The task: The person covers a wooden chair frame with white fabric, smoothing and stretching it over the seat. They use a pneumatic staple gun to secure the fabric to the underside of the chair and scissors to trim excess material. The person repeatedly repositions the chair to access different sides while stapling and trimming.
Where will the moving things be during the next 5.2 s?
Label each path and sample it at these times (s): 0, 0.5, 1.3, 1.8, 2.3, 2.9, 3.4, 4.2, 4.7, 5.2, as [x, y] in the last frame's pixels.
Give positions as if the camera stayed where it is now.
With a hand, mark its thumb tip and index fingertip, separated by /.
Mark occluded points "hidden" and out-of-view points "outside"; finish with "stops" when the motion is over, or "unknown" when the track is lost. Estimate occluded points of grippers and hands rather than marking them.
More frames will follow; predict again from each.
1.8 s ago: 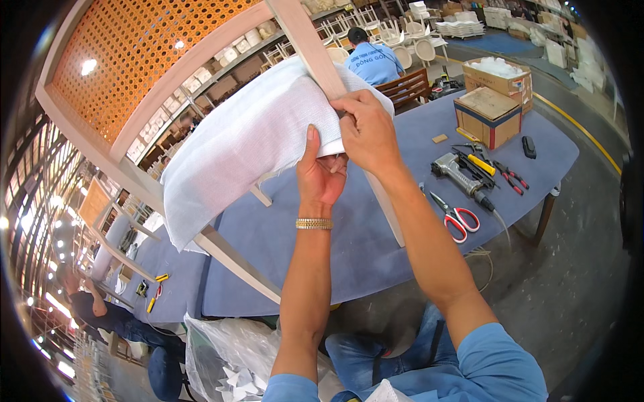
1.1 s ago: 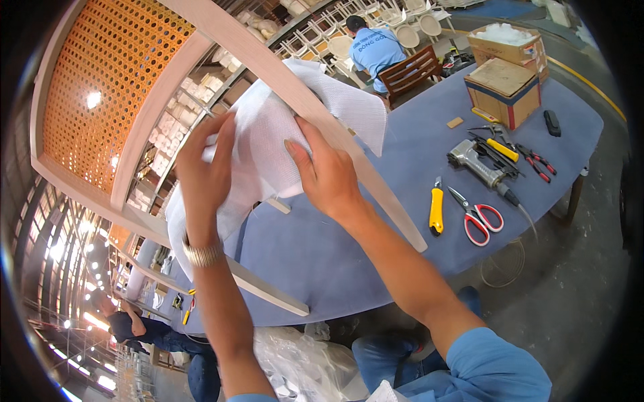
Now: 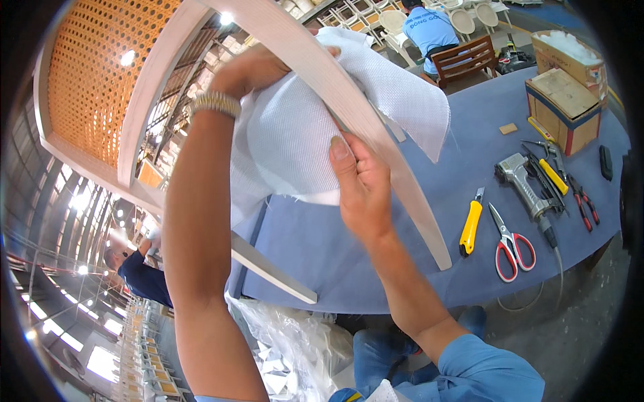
white upholstery fabric: [292, 131] [307, 142] [326, 147] [328, 143] [316, 131] [310, 129] [320, 106] [250, 155] [240, 156] [247, 158]
silver pneumatic staple gun: [526, 186] [526, 186] [526, 186] [526, 186] [526, 186] [526, 186] [526, 186] [526, 186] [526, 186] [531, 153]
left hand: [326, 59]/[324, 36] [306, 101]/[290, 66] [318, 95]/[304, 68] [311, 109]/[290, 71] [326, 147]/[286, 74] [346, 146]/[291, 69] [346, 136]/[289, 68] [334, 116]/[286, 69] [335, 122]/[300, 66] [348, 122]/[300, 61]
right hand: [336, 143]/[320, 138] [338, 149]/[333, 140] [336, 159]/[330, 148] [343, 160]/[330, 183] [350, 161]/[346, 139] [341, 156]/[341, 134] [353, 129]/[338, 110] [367, 161]/[337, 88] [453, 221]/[445, 198] [528, 164]/[533, 149]

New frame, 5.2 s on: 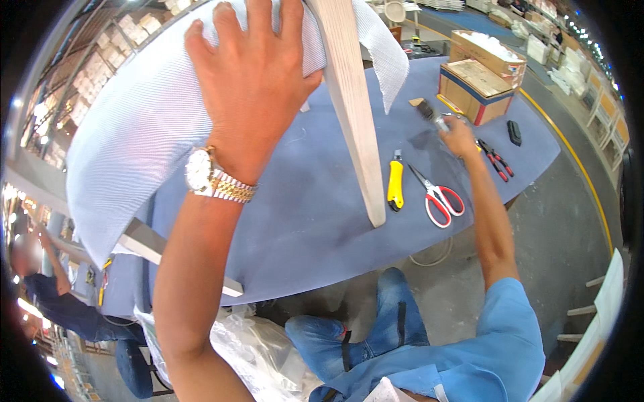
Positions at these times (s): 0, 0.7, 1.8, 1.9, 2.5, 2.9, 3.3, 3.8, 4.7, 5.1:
white upholstery fabric: [176, 95] [273, 51] [185, 86] [186, 88] [192, 87] [177, 79] [144, 113] [153, 116] [104, 167] [113, 155]
silver pneumatic staple gun: [443, 123] [336, 221] [315, 162] [319, 162] [317, 167] [322, 227] [455, 223] [429, 152] [434, 167] [434, 167]
left hand: [306, 64]/outside [284, 81]/outside [278, 72]/outside [280, 71]/outside [283, 70]/outside [296, 70]/outside [286, 79]/[238, 4] [312, 73]/[256, 11] [91, 225]/[81, 211] [104, 193]/[106, 183]
right hand: [440, 131]/[445, 120] [362, 230]/[305, 207] [334, 144]/[323, 122] [335, 142]/[329, 123] [337, 144]/[315, 126] [342, 208]/[313, 199] [444, 231]/[440, 216] [426, 144]/[427, 132] [112, 212]/[107, 203] [184, 263]/[180, 248]

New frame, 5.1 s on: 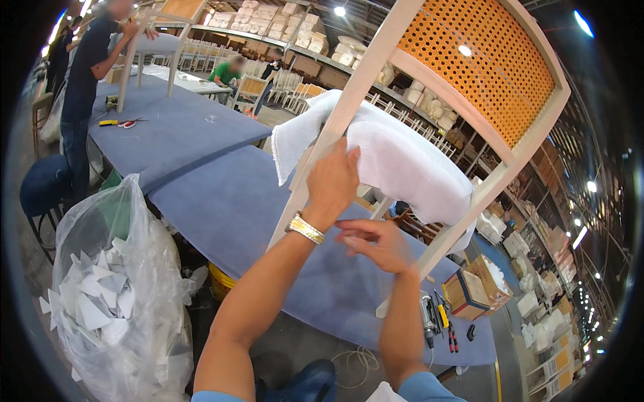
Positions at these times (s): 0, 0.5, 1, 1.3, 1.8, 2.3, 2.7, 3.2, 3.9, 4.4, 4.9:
white upholstery fabric: [387, 156] [381, 167] [375, 169] [374, 168] [382, 169] [389, 174] [392, 173] [375, 174] [368, 164] [360, 163] [356, 160]
left hand: [358, 152]/[345, 142] [366, 150]/[352, 133] [361, 157]/[361, 144] [362, 160]/[363, 151] [362, 156]/[366, 147] [346, 157]/[348, 152] [334, 160]/[317, 174] [323, 159]/[312, 171] [330, 161]/[326, 164] [341, 155]/[328, 144] [342, 156]/[349, 144]
right hand: [351, 231]/[342, 222] [365, 133]/[361, 113] [366, 139]/[354, 121] [365, 144]/[354, 127] [358, 135]/[354, 119] [358, 145]/[351, 131] [333, 143]/[362, 106] [386, 101]/[387, 106] [327, 141]/[349, 99] [325, 136]/[344, 101] [323, 138]/[350, 103]

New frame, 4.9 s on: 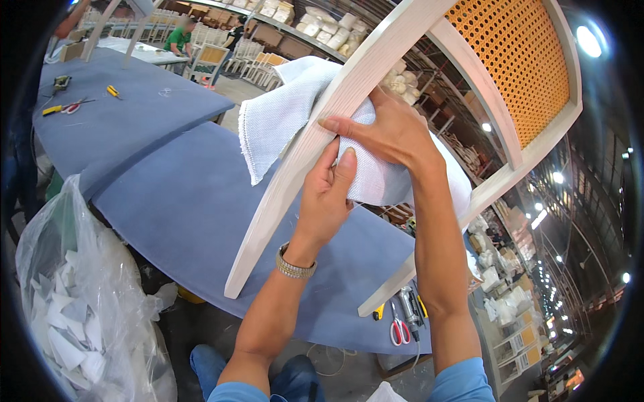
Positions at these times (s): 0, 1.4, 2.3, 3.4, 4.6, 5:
white upholstery fabric: [367, 161] [361, 141] [353, 139] [372, 152] [366, 148] [360, 142]
silver pneumatic staple gun: [411, 308] [411, 308] [411, 308] [411, 308] [425, 286] [344, 230]
left hand: [355, 157]/[357, 136] [323, 166]/[328, 156] [302, 141]/[324, 124] [259, 101]/[271, 91] [286, 146]/[312, 125] [286, 186]/[311, 165]
right hand: [326, 127]/[357, 80] [344, 151]/[373, 85] [336, 153]/[374, 88] [417, 321]/[403, 314] [404, 293]/[417, 267] [311, 223]/[321, 206]

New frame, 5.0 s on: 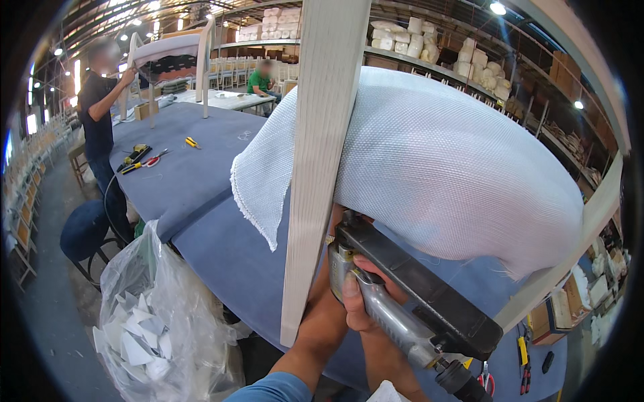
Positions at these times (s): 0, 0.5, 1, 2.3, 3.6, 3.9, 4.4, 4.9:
wooden chair with cane back: [433, 171] [433, 171] [433, 171] [471, 162] [407, 164] [421, 156] [415, 157] [415, 157]
white upholstery fabric: [433, 166] [439, 169] [433, 171] [482, 168] [379, 154] [404, 145] [395, 143] [403, 148]
silver pneumatic staple gun: [402, 296] [410, 290] [409, 288] [525, 392] [519, 378] stops
red and white handled scissors: [485, 377] [485, 377] [485, 377] [485, 377] [485, 377] [485, 378] [486, 377] [497, 399]
left hand: [346, 234]/[376, 206] [352, 261]/[368, 240] [359, 238]/[374, 221] [299, 216]/[275, 186] [461, 310]/[446, 293] [485, 318]/[469, 288] [521, 260]/[526, 242] [520, 283]/[509, 264]
right hand: [362, 285]/[376, 264] [354, 276]/[368, 256] [351, 271]/[363, 251] [527, 369]/[522, 367] [475, 376]/[491, 366] [480, 388]/[493, 380] [482, 384]/[495, 377] [490, 401]/[504, 385]

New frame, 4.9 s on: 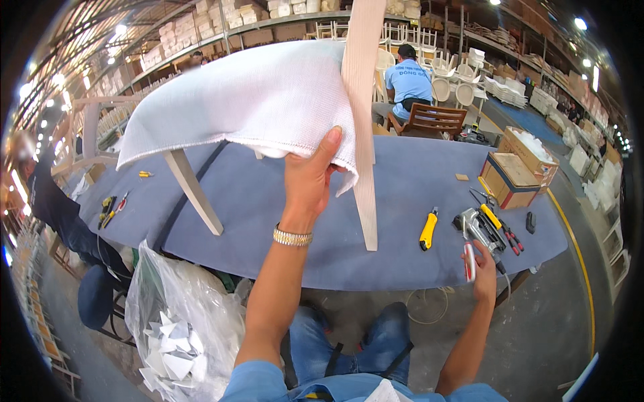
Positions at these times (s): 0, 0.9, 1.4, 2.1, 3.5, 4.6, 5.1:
white upholstery fabric: [252, 100] [263, 101] [261, 102] [259, 98] [252, 96] [269, 79] [265, 86]
red and white handled scissors: [469, 256] [357, 220] [359, 220] [351, 211] [340, 180] [320, 164] [313, 154]
left hand: [339, 131]/[336, 126] [341, 148]/[333, 139] [339, 153]/[333, 151] [333, 155]/[326, 153] [315, 153]/[316, 148] [303, 165]/[308, 154] [281, 167]/[293, 155]
right hand: [462, 260]/[469, 243] [356, 218]/[337, 210] [356, 221]/[336, 211] [349, 203]/[330, 203] [336, 159]/[318, 169] [313, 149]/[309, 160] [308, 144]/[296, 152]

